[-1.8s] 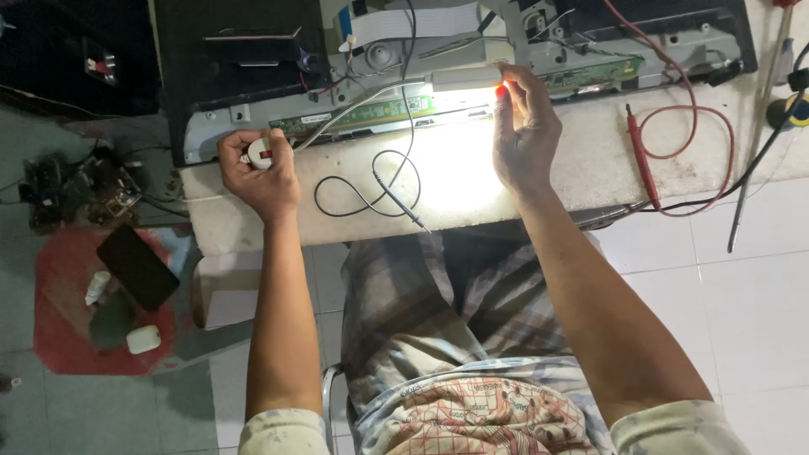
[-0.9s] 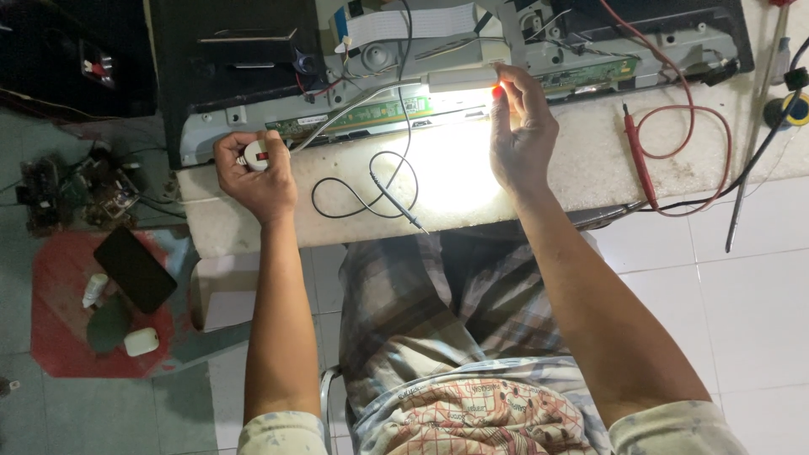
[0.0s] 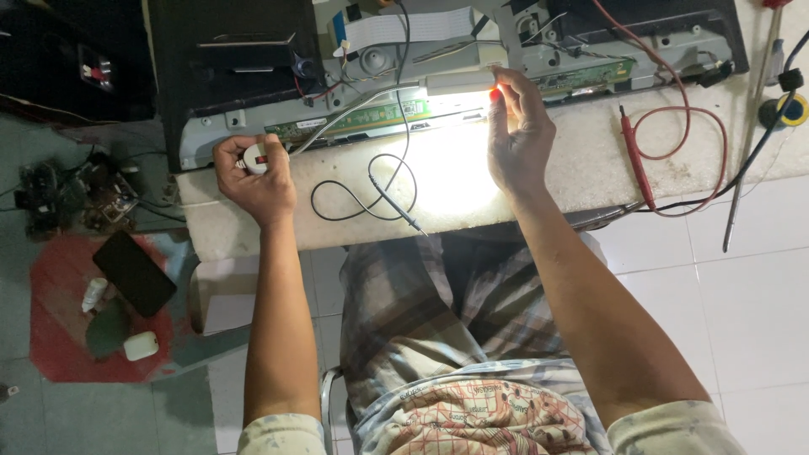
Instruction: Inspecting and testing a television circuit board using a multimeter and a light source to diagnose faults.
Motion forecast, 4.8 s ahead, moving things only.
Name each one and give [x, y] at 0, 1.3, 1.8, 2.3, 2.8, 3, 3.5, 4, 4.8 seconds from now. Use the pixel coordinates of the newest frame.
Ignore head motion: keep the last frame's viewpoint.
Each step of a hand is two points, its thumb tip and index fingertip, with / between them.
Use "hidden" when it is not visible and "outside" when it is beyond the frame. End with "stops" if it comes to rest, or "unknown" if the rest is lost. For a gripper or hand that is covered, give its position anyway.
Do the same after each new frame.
white gooseneck LED lamp: [372, 97] [373, 97] [372, 97] [373, 97] [402, 98] [456, 89] [459, 80] [456, 80] [452, 77]
red multimeter probe: [636, 159] [636, 159] [636, 159] [636, 159] [636, 159] [636, 159] [636, 159] [635, 142] [624, 114]
left hand: [265, 137]/[257, 147] [264, 137]/[257, 149] [265, 138]/[258, 148] [266, 138]/[257, 148] [277, 137]/[271, 147] [366, 135]/[323, 126] [357, 126]/[338, 129] stops
right hand: [497, 94]/[497, 73] [498, 93]/[496, 74] [498, 93]/[496, 72] [499, 93]/[498, 74] [541, 99]/[539, 79] [589, 84]/[585, 70] [595, 78]/[591, 60] [629, 147]/[638, 140] [596, 100]/[590, 86]

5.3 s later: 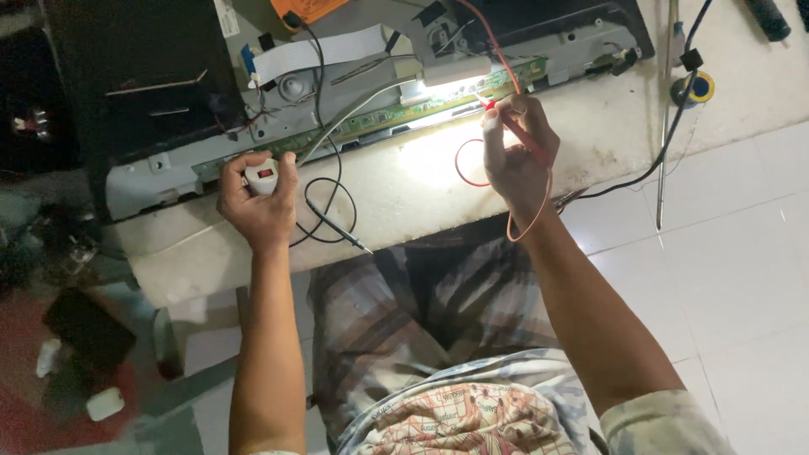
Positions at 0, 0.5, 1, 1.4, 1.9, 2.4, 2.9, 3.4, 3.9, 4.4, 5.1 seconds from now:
red multimeter probe: [517, 130] [510, 136] [515, 139] [510, 137] [510, 137] [511, 137] [510, 136] [530, 120] [529, 83] [527, 88] [533, 91]
right hand: [490, 110]/[492, 109] [483, 114]/[487, 109] [492, 115]/[495, 113] [484, 112]/[487, 109] [485, 114]/[487, 111] [485, 114]/[488, 112] [485, 112]/[487, 110] [522, 100]/[528, 77] [487, 98]/[517, 64] [502, 111]/[515, 71] [512, 98]/[532, 55]

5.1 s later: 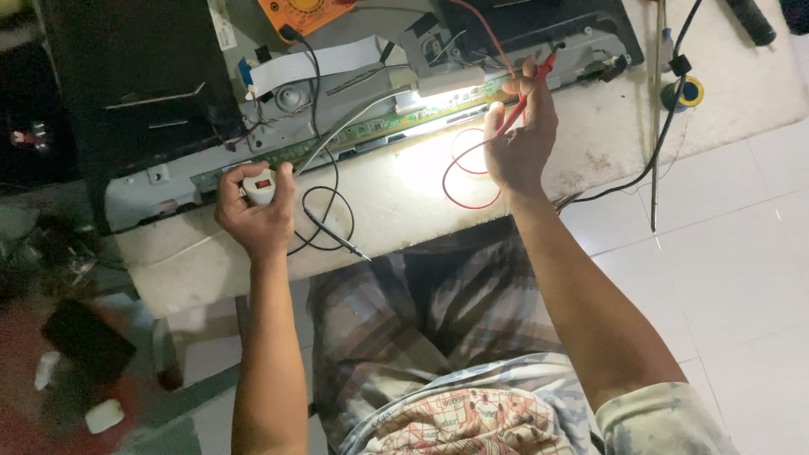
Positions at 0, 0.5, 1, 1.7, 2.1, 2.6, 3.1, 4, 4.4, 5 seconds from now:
right hand: [504, 106]/[523, 64] [505, 106]/[506, 92] stops

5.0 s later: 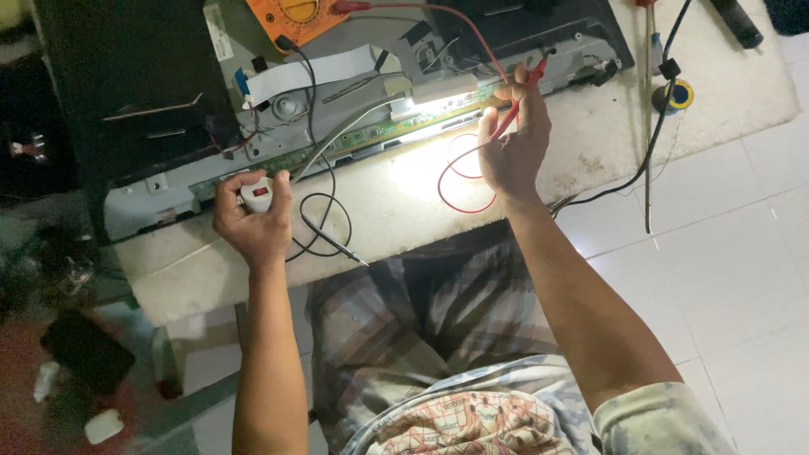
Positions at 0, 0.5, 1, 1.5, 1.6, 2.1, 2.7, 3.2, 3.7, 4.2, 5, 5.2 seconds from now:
white gooseneck LED lamp: [368, 109] [368, 110] [368, 110] [360, 122] [359, 125] [360, 125] [362, 125] [328, 71] [398, 15] [434, 18] [445, 38] [431, 17]
red multimeter probe: [520, 104] [520, 102] [520, 103] [518, 108] [518, 111] [521, 107] [523, 108] [519, 108] [518, 107] [521, 103] [515, 111] [508, 120]
left hand: [278, 173]/[260, 179] [281, 174]/[261, 179] [279, 173]/[262, 180] [286, 181]/[262, 185] [287, 179]/[262, 183] [289, 178]/[263, 182] [288, 180]/[264, 185] [235, 150]/[220, 154] [306, 102]/[287, 104] [357, 75]/[333, 76] [371, 84]/[331, 62] [349, 95]/[318, 69]

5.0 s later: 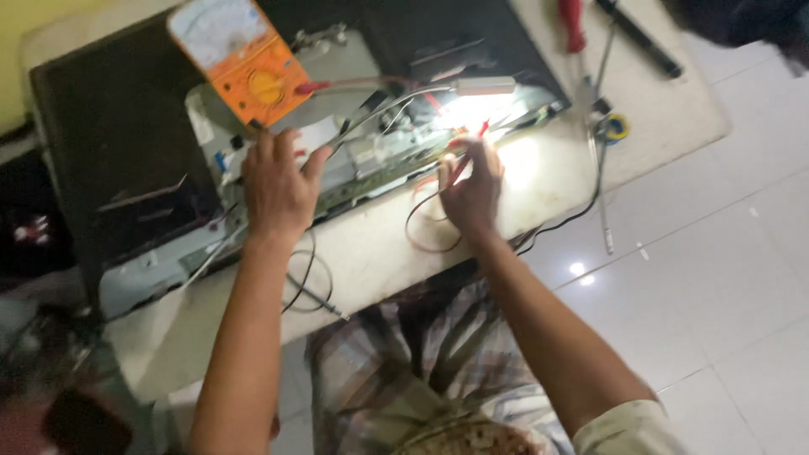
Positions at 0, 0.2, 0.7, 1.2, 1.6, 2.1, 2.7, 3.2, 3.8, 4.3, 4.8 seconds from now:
white gooseneck LED lamp: [394, 102] [380, 87] [385, 112] [380, 112] [378, 112] [379, 112] [379, 109] stops
left hand: [334, 149]/[296, 133] [315, 161]/[285, 141] [320, 172]/[289, 145] [319, 170]/[286, 146] [319, 167]/[285, 144] [320, 167]/[286, 143] [320, 165]/[285, 141] [323, 181]/[279, 154] [315, 183]/[279, 155] stops
right hand: [450, 161]/[450, 149] [446, 162]/[448, 152] [445, 160]/[449, 150] [445, 160]/[449, 147] [447, 159]/[450, 149] [446, 160]/[450, 149] [445, 160]/[449, 150] [447, 157]/[449, 150] [438, 156]/[450, 147] [433, 153]/[450, 145] [425, 155]/[450, 146]

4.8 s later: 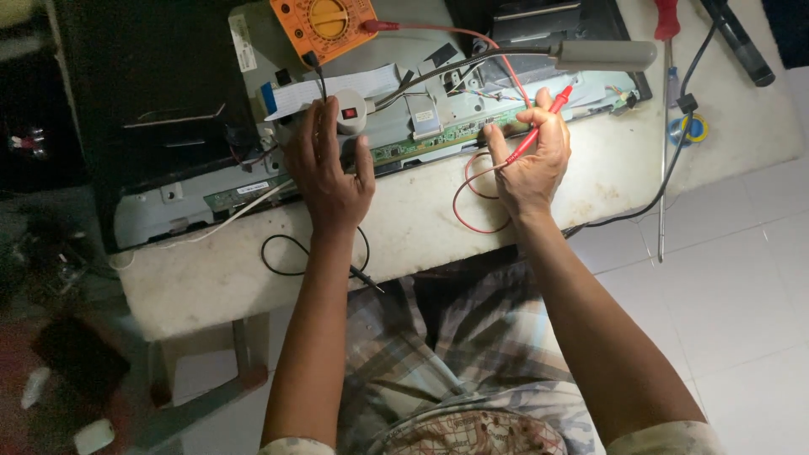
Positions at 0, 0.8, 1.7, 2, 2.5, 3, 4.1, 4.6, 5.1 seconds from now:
right hand: [487, 127]/[517, 121] [488, 126]/[516, 121] [504, 134]/[518, 125] stops

